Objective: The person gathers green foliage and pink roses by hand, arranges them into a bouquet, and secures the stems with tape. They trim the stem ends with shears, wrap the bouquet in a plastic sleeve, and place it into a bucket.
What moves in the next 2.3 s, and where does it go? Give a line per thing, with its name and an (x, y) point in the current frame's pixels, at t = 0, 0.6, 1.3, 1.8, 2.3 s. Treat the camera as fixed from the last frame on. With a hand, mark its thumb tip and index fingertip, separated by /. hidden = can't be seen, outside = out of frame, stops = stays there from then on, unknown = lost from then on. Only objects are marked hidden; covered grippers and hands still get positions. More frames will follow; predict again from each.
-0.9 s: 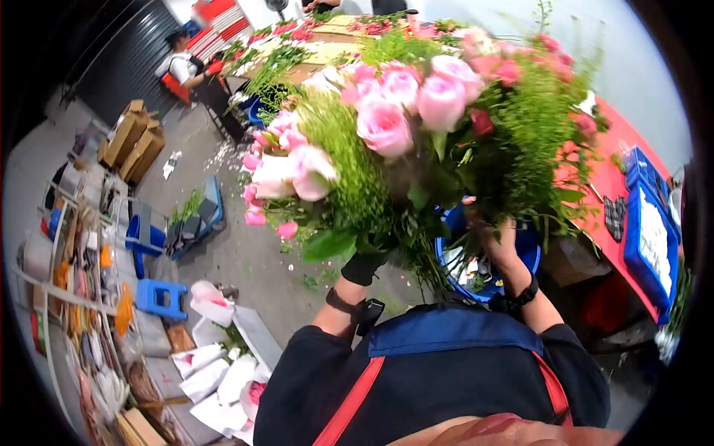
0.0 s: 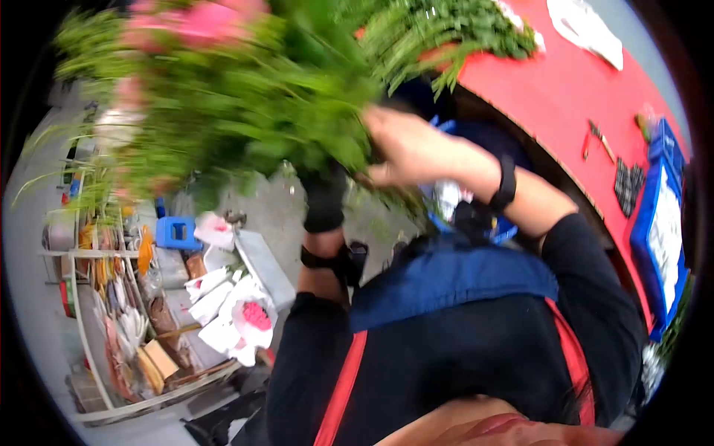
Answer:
bouquet of pink roses and green foliage: (251, 111) (194, 148) (269, 127) (375, 118) (396, 112)
left hand: (315, 142)/(320, 122) (167, 145)/(171, 125) (290, 144)/(292, 137) (362, 109)/(371, 101) (401, 102)/(392, 104)
right hand: (365, 167)/(356, 117) (467, 296)/(470, 296) (593, 307)/(596, 298) (586, 140)/(601, 137) (589, 152)/(590, 156)

